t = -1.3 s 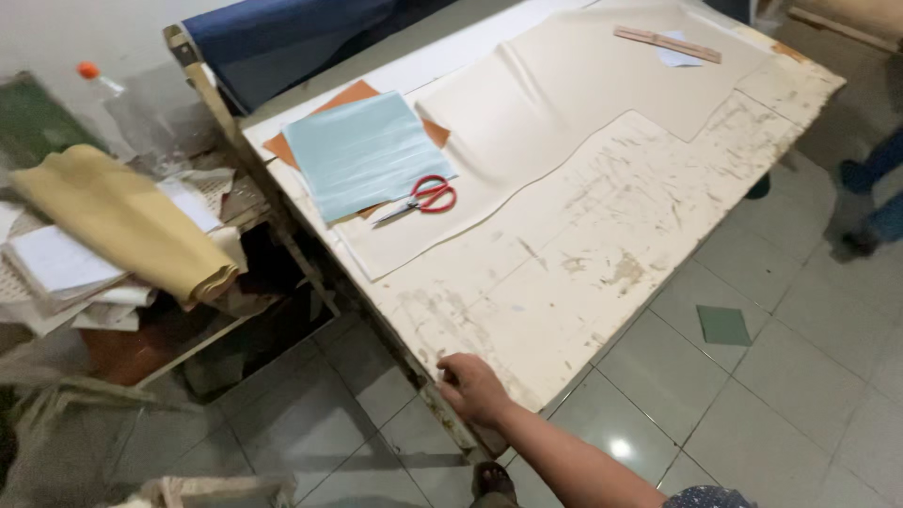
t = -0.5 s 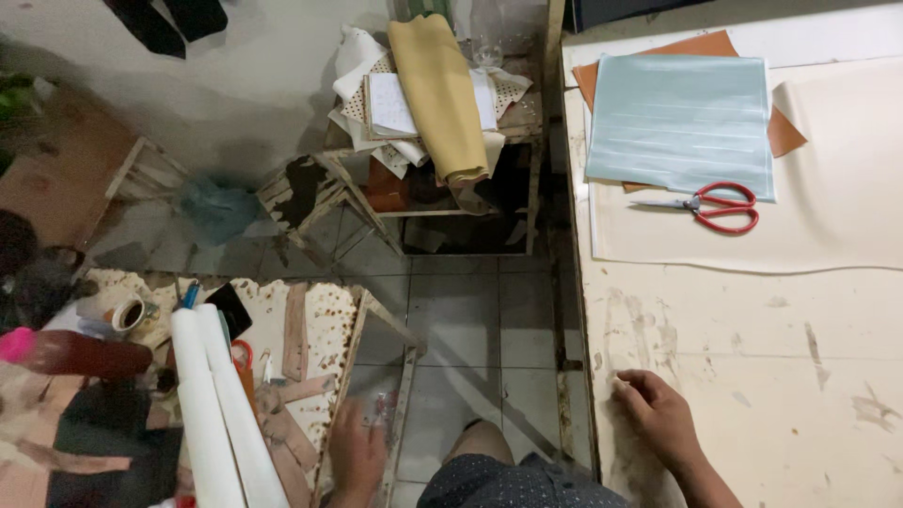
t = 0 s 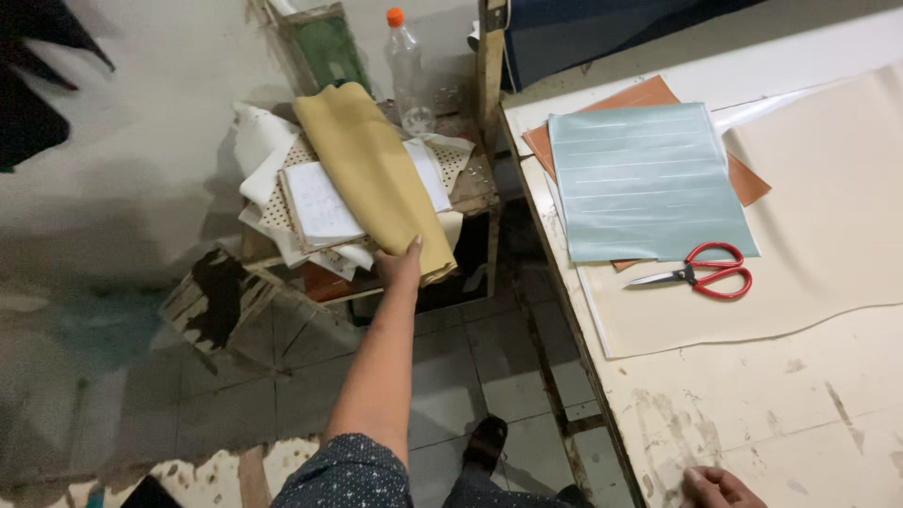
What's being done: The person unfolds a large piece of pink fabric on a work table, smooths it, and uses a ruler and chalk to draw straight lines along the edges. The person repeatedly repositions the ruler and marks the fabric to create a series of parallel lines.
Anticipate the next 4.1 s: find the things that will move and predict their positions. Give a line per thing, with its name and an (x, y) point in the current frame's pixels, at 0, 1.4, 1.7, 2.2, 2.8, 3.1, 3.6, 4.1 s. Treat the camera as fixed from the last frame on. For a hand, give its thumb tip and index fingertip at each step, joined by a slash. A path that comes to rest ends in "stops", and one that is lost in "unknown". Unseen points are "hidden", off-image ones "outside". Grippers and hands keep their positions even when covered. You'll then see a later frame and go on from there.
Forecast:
pink fabric sheet with mustard-yellow backing: (375, 181) outside outside outside outside outside outside outside
left hand: (422, 228)/(388, 239) (752, 446)/(771, 448) (799, 352)/(786, 323) outside/(882, 312) outside/(886, 387) outside outside outside
right hand: (684, 458)/(685, 459) outside outside outside outside outside outside outside

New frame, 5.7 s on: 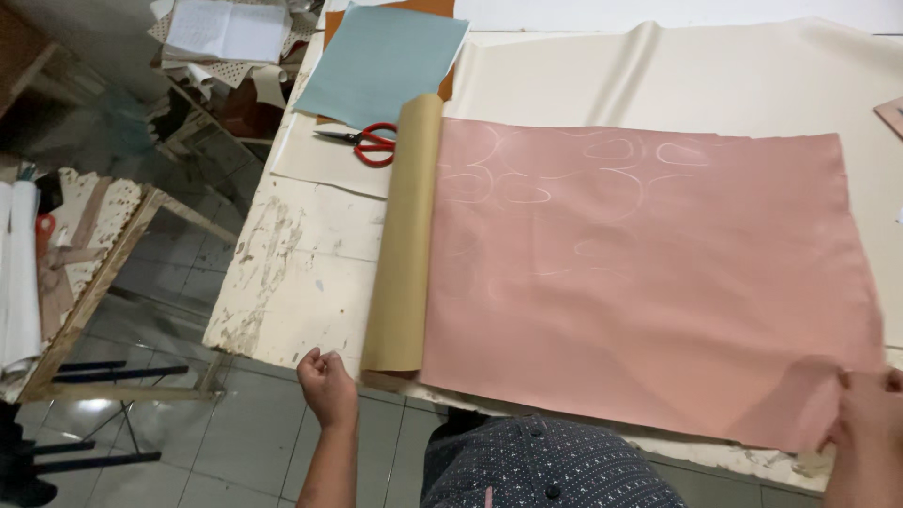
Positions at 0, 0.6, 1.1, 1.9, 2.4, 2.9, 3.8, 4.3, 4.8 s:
pink fabric sheet with mustard-yellow backing: (621, 275) (569, 279) (543, 280) (526, 283) (521, 194) (514, 91) (622, 334) (651, 281) (611, 278)
left hand: (337, 349)/(323, 344) (266, 339)/(237, 339) (299, 335)/(252, 323) (381, 291)/(381, 291) (496, 348)/(389, 294) (521, 334)/(512, 304) (287, 177)/(289, 173) (396, 154)/(390, 125) (475, 354)/(460, 317)
right hand: (824, 357)/(856, 358) (819, 368)/(849, 370) (812, 370)/(840, 372) (558, 347)/(563, 274) unknown

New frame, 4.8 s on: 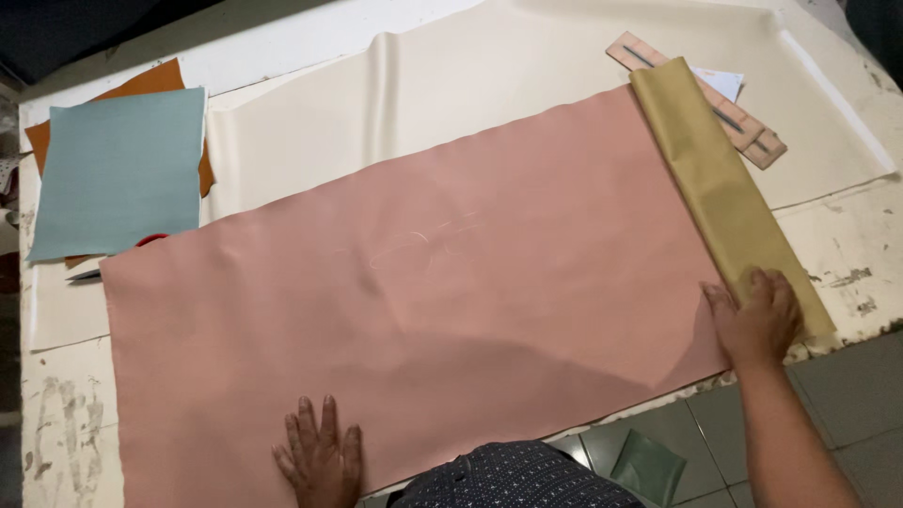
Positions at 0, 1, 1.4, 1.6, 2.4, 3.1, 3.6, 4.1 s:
pink fabric sheet with mustard-yellow backing: (444, 289) (464, 276) (518, 268) (529, 262) (464, 293) stops
tan slotted ruler template with a cross mark: (715, 109) (715, 109) (715, 109) (715, 109) (740, 57) (721, 69) (706, 78) (742, 26)
tan slotted ruler template with handwriting: hidden hidden hidden hidden hidden (662, 83) (678, 107) (693, 130)
left hand: (356, 422)/(326, 392) (357, 399)/(332, 383) (426, 400)/(400, 399) (540, 395)/(510, 365) (549, 391)/(514, 359) (549, 400)/(513, 371) stops
right hand: (704, 280)/(751, 259) (764, 255)/(810, 248) (869, 211)/(873, 225) (816, 234)/(815, 226) (693, 171)/(723, 130) (706, 175)/(734, 144) (741, 129)/(750, 123) (738, 180)/(763, 150)

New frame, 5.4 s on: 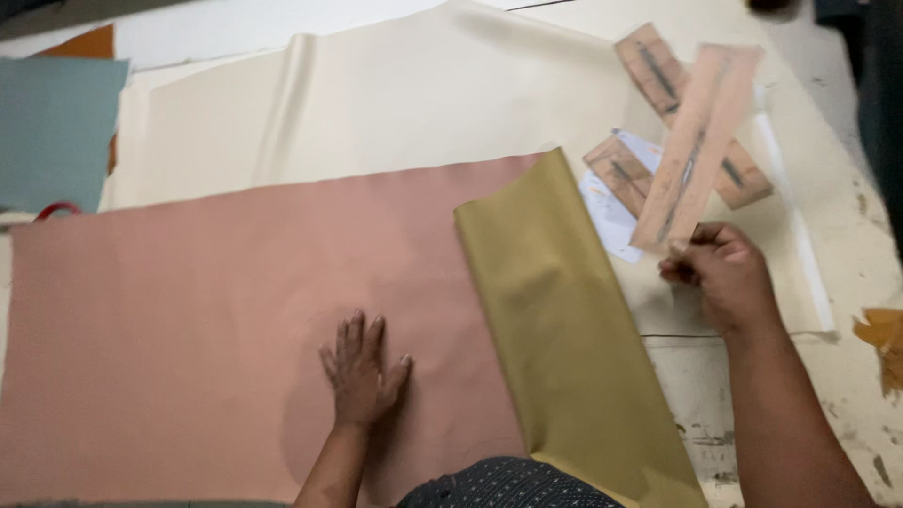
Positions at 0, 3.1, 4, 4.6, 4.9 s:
pink fabric sheet with mustard-yellow backing: (317, 336) (113, 283) (286, 272) (369, 286) (350, 286)
tan slotted ruler template with handwriting: (698, 150) hidden outside (234, 356) (246, 357)
right hand: (675, 246)/(674, 237) (457, 230)/(460, 197) (426, 186)/(437, 154) (632, 407)/(699, 424) (646, 385)/(665, 383)

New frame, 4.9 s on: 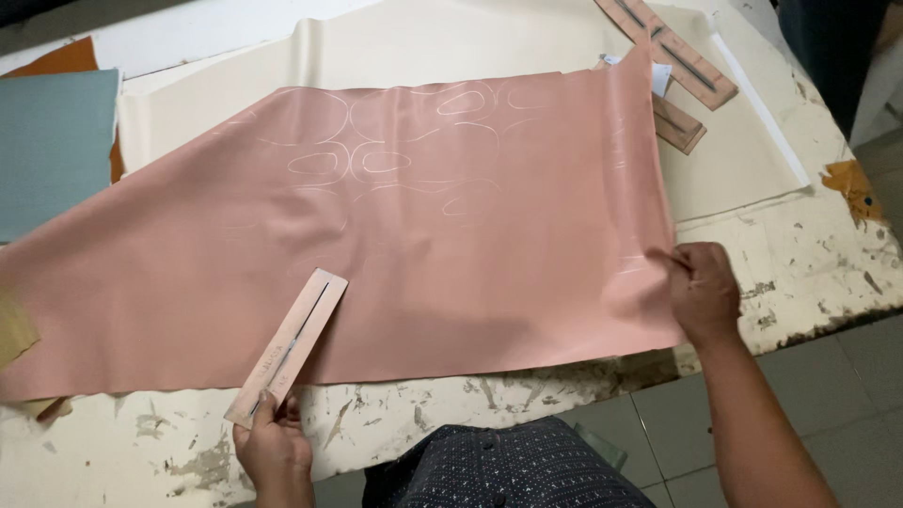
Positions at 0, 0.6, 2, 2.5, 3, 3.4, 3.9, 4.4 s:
pink fabric sheet with mustard-yellow backing: (395, 240) (408, 240) (445, 238) stops
tan slotted ruler template with handwriting: (288, 347) (375, 311) (633, 313) (633, 318) (636, 319) stops
left hand: (264, 396)/(257, 390) (333, 355)/(329, 343) (570, 347)/(544, 304) (561, 349)/(547, 312) (559, 347)/(544, 312) (558, 351)/(545, 322) stops
right hand: (673, 261)/(687, 257) (722, 273)/(753, 261) (706, 340)/(705, 315) (717, 335)/(711, 316) (716, 346)/(715, 323) (713, 352)/(715, 332) stops

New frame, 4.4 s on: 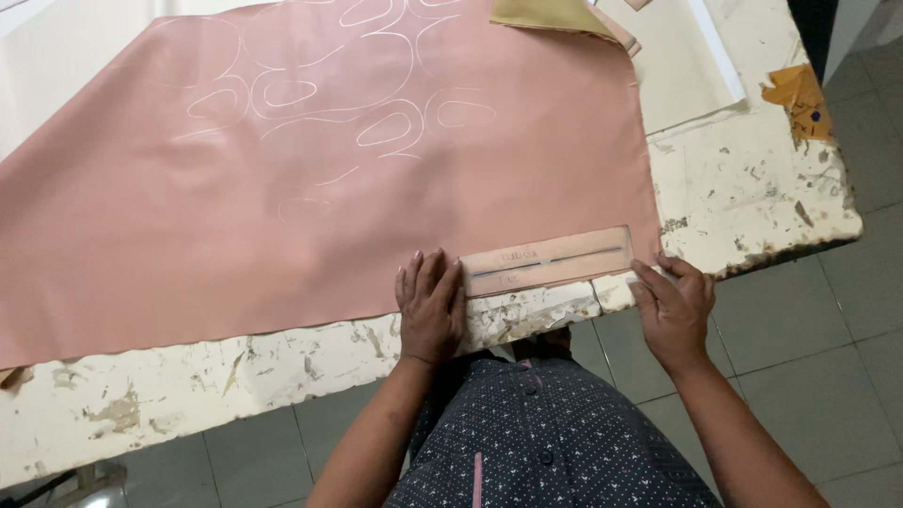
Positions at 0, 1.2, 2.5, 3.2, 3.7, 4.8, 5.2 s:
thin marking pen: hidden hidden hidden hidden hidden (673, 223) (629, 236)
left hand: (463, 289)/(457, 262) (488, 297)/(496, 267) (462, 450)/(466, 470) (468, 501)/(492, 505) unknown
right hand: (633, 290)/(633, 268) outside (462, 490)/(463, 463) (523, 461)/(538, 456) (597, 479)/(558, 449) (675, 224)/(662, 215) (618, 256)/(619, 228)

